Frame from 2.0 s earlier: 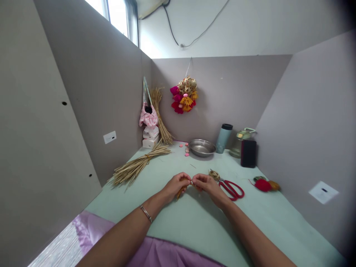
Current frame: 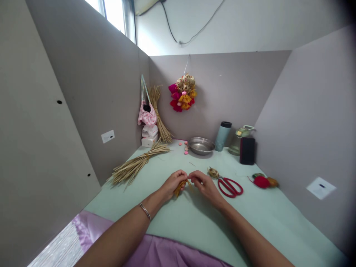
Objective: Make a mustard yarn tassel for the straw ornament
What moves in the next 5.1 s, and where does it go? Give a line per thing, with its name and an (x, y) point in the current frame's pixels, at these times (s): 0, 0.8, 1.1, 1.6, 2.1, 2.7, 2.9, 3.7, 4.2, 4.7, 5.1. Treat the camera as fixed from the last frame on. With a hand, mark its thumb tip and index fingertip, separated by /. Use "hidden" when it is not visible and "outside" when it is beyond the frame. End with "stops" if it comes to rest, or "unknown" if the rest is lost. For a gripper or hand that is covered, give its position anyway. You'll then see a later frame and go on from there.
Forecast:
right hand: (193, 178)/(189, 179) (200, 178)/(196, 181) (190, 177)/(192, 185) (196, 172)/(196, 176) (190, 180)/(191, 186) (191, 178)/(192, 181) (193, 177)/(193, 179) (196, 181)/(186, 180) (198, 177)/(196, 181) (193, 179)/(193, 182) (193, 177)/(194, 179)

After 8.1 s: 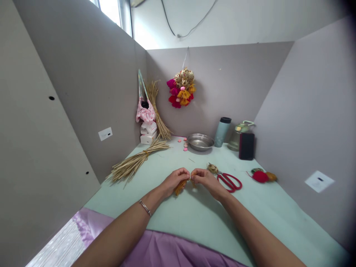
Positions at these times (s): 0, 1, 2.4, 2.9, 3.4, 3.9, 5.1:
right hand: (192, 178)/(192, 179) (191, 173)/(192, 175) (191, 172)/(192, 176) (191, 173)/(190, 176) (191, 174)/(191, 175) (195, 167)/(194, 173) (191, 176)/(192, 179)

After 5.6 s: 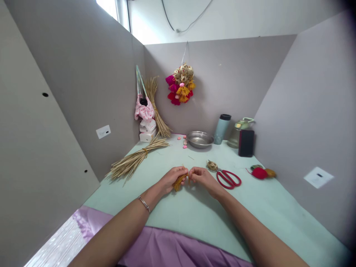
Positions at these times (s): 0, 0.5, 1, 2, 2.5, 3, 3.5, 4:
right hand: (190, 176)/(190, 178) (189, 171)/(189, 173) (189, 171)/(190, 172) (192, 169)/(192, 169) (188, 172)/(190, 174) (190, 169)/(190, 170) (195, 164)/(195, 165) (195, 163)/(192, 158)

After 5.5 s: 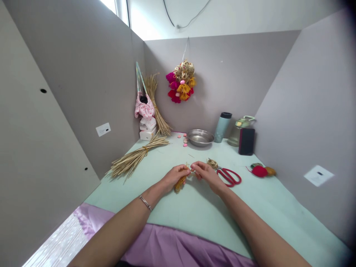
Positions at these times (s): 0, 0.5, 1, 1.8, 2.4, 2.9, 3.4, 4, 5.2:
left hand: (192, 171)/(189, 173) (187, 165)/(186, 168) (190, 170)/(188, 172) (191, 170)/(188, 170) (192, 170)/(189, 171) (190, 170)/(189, 171) (189, 172)/(188, 172) (190, 168)/(187, 169) (189, 168)/(186, 170)
right hand: (192, 165)/(192, 170) (189, 170)/(192, 176) (190, 167)/(191, 174) (189, 170)/(191, 179) (190, 167)/(194, 177) (190, 170)/(191, 173) (190, 175)/(190, 175) (190, 167)/(188, 170) (191, 166)/(192, 175)

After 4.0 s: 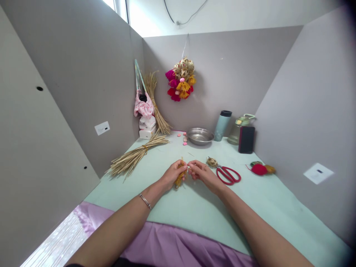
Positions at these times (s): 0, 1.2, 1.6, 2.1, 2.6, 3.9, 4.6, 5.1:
right hand: (190, 166)/(188, 169) (191, 165)/(192, 173) (192, 168)/(192, 170) (191, 170)/(191, 171) (190, 171)/(191, 173) (190, 170)/(191, 172) (190, 167)/(191, 168) (200, 158)/(198, 157)

